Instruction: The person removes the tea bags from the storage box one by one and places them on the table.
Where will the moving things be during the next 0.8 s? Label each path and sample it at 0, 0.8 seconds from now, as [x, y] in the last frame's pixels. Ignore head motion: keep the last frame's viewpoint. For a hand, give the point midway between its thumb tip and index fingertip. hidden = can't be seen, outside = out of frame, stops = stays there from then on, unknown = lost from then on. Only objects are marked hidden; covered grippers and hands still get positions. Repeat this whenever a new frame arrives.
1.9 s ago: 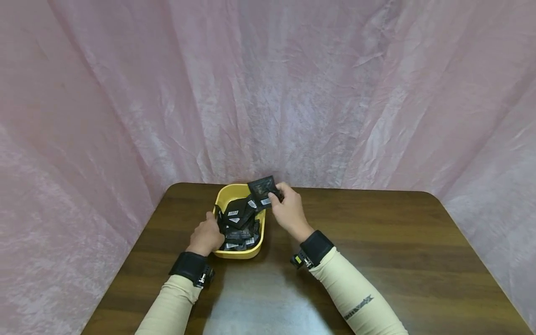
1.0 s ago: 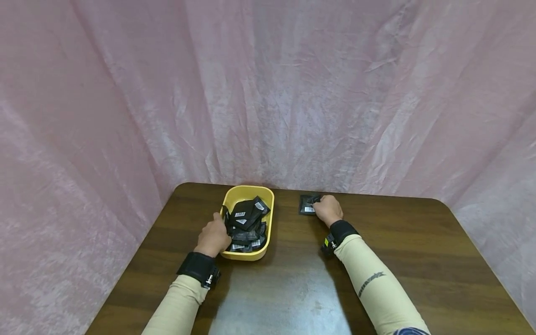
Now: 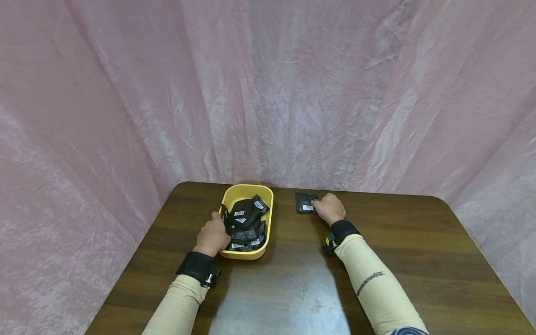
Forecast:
right hand: [313, 204] [279, 196]

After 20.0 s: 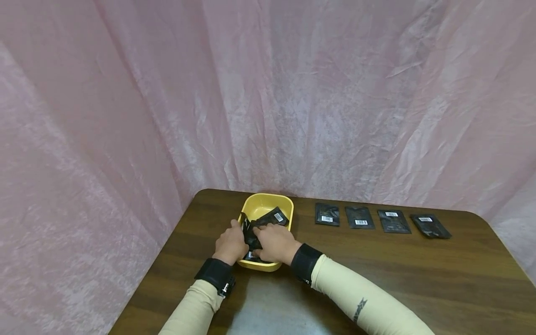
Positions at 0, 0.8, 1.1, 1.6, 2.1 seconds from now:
right hand: [251, 241] [256, 243] [257, 242] [255, 235] [257, 227]

